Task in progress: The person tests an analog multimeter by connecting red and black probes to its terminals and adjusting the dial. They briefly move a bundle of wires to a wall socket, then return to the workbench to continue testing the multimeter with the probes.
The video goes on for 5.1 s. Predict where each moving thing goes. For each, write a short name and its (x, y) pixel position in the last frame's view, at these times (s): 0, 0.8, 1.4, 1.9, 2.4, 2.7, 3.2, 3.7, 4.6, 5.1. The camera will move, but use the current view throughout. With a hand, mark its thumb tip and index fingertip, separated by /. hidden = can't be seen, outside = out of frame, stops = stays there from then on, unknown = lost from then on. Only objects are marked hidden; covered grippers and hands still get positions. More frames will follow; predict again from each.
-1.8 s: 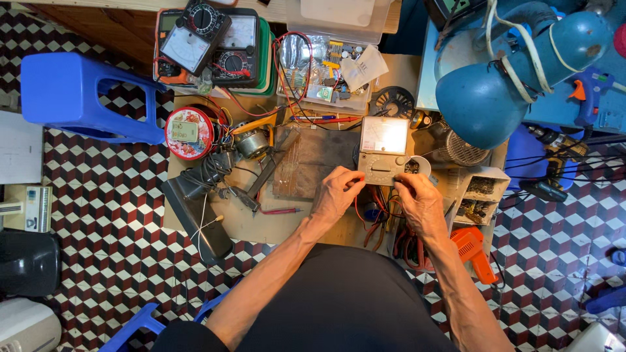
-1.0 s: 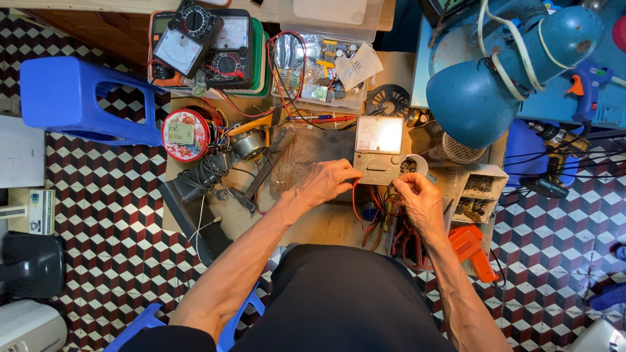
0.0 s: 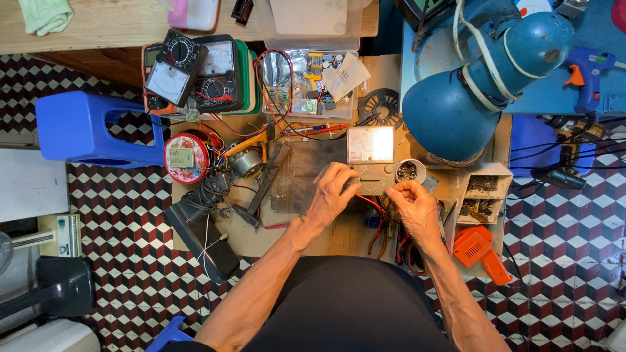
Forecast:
grey analog multimeter: (370, 161) (370, 159) (368, 160) (368, 160) (369, 161) (369, 160) (369, 160) (368, 158) (363, 156) (336, 169)
red and black test leads: (377, 209) (378, 207) (376, 207) (376, 207) (376, 208) (376, 206) (377, 205) (377, 206) (371, 203) (355, 215)
left hand: (361, 184)/(357, 176) (373, 180)/(370, 178) (371, 182)/(368, 179) (373, 183)/(367, 180) (375, 180)/(366, 181) (374, 179)/(366, 180) (375, 179)/(366, 180) (371, 178)/(363, 179) (349, 169)/(343, 160) (322, 178)/(331, 165)
right hand: (389, 190)/(392, 193) (395, 180)/(391, 183) (393, 182)/(386, 184) (393, 181)/(385, 184) (392, 182)/(385, 182) (394, 181)/(386, 183) (394, 180)/(386, 183) (391, 181)/(389, 180) (386, 179)/(389, 162) (361, 202)/(363, 176)

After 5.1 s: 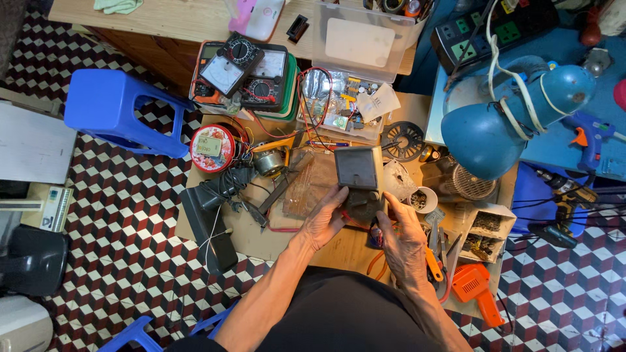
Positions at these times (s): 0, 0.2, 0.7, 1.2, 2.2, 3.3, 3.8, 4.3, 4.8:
grey analog multimeter: (360, 183) (372, 189) (390, 205) (409, 206) (376, 219) (368, 221) (373, 212) (423, 205) (419, 208)
red and black test leads: (370, 229) (376, 237) (380, 254) (390, 252) (373, 267) (371, 268) (374, 260) (399, 253) (405, 258)
left hand: (345, 189)/(354, 180) (352, 194)/(356, 184) (374, 211)/(372, 194) (322, 172)/(334, 167) (337, 169)/(362, 170) (280, 171)/(303, 171) (301, 172)/(329, 171) (298, 177)/(327, 177) (318, 178)/(342, 181)
right hand: (379, 216)/(385, 193) (423, 205)/(434, 184) (417, 202)/(403, 189) (408, 213)/(407, 206) (385, 225)/(380, 214) (384, 220)/(377, 214) (380, 216)/(376, 209) (408, 215)/(416, 216) (418, 214)/(421, 212)

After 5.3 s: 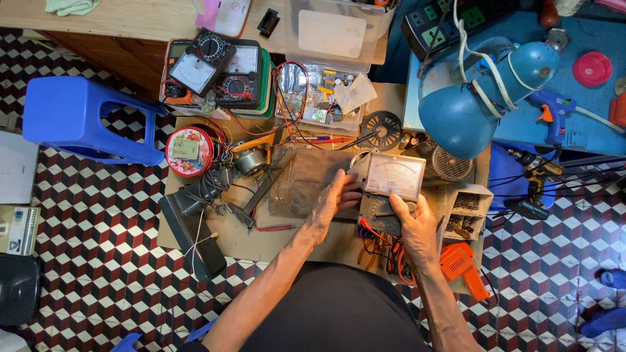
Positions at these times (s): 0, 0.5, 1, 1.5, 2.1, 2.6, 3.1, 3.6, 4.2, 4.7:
grey analog multimeter: (391, 193) (384, 192) (381, 193) (379, 192) (379, 191) (379, 193) (376, 193) (378, 194) (377, 190) (359, 196)
red and black test leads: (381, 242) (376, 244) (371, 246) (374, 246) (382, 246) (377, 246) (379, 247) (375, 247) (371, 241) (349, 242)
left hand: (339, 173)/(355, 177) (374, 193)/(373, 184) (379, 200)/(368, 183) (386, 197)/(369, 183) (375, 190)/(371, 190) (368, 194)/(364, 180) (377, 197)/(372, 188) (366, 193)/(367, 181) (358, 201)/(361, 178) (339, 186)/(352, 179)
right hand: (396, 197)/(395, 190) (394, 200)/(381, 195) (391, 202)/(381, 192) (393, 198)/(381, 188) (395, 196)/(386, 188) (390, 198)/(390, 179) (392, 197)/(390, 188) (386, 200)/(391, 182) (379, 203)/(392, 179) (378, 210)/(384, 192)

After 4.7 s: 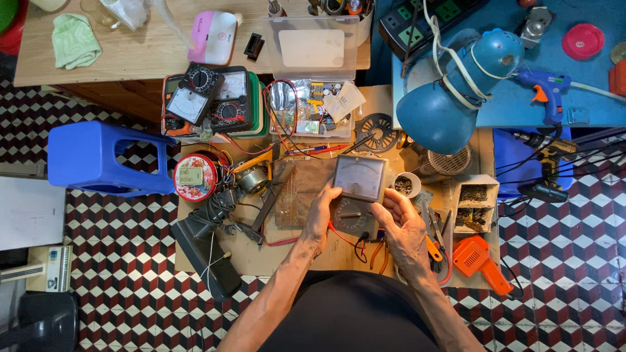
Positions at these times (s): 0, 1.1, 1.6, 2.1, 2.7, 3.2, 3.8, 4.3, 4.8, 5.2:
grey analog multimeter: (357, 197) (360, 200) (372, 194) (374, 192) (377, 192) (375, 192) (375, 195) (371, 197) stops
red and black test leads: (352, 244) (350, 247) (364, 243) (370, 245) (369, 246) (372, 247) (381, 249) (382, 251) stops
left hand: (336, 189)/(349, 181) (338, 187)/(352, 180) (350, 189)/(351, 170) (359, 191)/(348, 167) (358, 194)/(352, 165) (366, 192)/(356, 166) (366, 192)/(354, 170) (357, 189)/(353, 169) (355, 194)/(348, 173) (360, 203)/(355, 174)
right hand: (376, 208)/(381, 190) (381, 210)/(383, 193) (396, 201)/(396, 182) (402, 200)/(400, 183) (402, 199)/(403, 180) (400, 198)/(398, 184) (390, 197)/(378, 192) (387, 199)/(373, 199) (385, 203)/(368, 201) (387, 204)/(384, 188)

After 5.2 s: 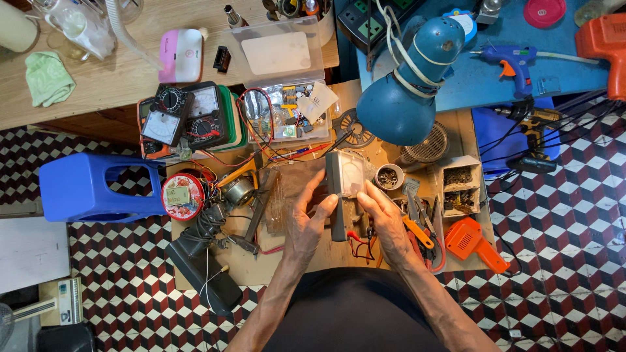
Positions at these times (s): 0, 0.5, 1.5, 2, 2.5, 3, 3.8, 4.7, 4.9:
left hand: (333, 198)/(327, 170) (346, 212)/(332, 174) (353, 216)/(334, 184) (338, 213)/(325, 183) (328, 210)/(321, 183) (331, 205)/(327, 177) (329, 198)/(328, 176) (328, 194)/(324, 174) (331, 191)/(324, 172)
right hand: (362, 196)/(361, 180) (370, 195)/(365, 166) (373, 195)/(369, 168) (363, 196)/(373, 164) (356, 199)/(372, 166) (358, 197)/(374, 168) (353, 202)/(373, 172) (357, 203)/(370, 173) (349, 203)/(362, 175)

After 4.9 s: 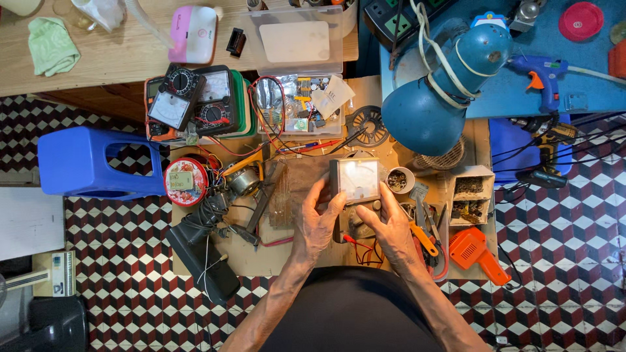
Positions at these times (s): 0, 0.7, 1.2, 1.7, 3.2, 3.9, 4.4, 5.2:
grey analog multimeter: (356, 197) (356, 200) (355, 201) (356, 202) (367, 222) (468, 242) (328, 230) (332, 232)
red and black test leads: (365, 251) (368, 253) (368, 254) (361, 255) (354, 273) (412, 265) (331, 276) (332, 277)
left hand: (342, 195)/(336, 174) (348, 196)/(336, 175) (343, 196)/(335, 177) (332, 197)/(339, 183) (280, 208)/(298, 203) (273, 205)/(291, 202) (283, 211)/(301, 206) (287, 210)/(308, 205)
right hand: (360, 208)/(373, 179) (360, 208)/(366, 185) (356, 212)/(369, 185) (360, 211)/(376, 182) (372, 238)/(395, 206) (466, 254)/(485, 239) (336, 242)/(353, 210) (339, 244)/(358, 213)

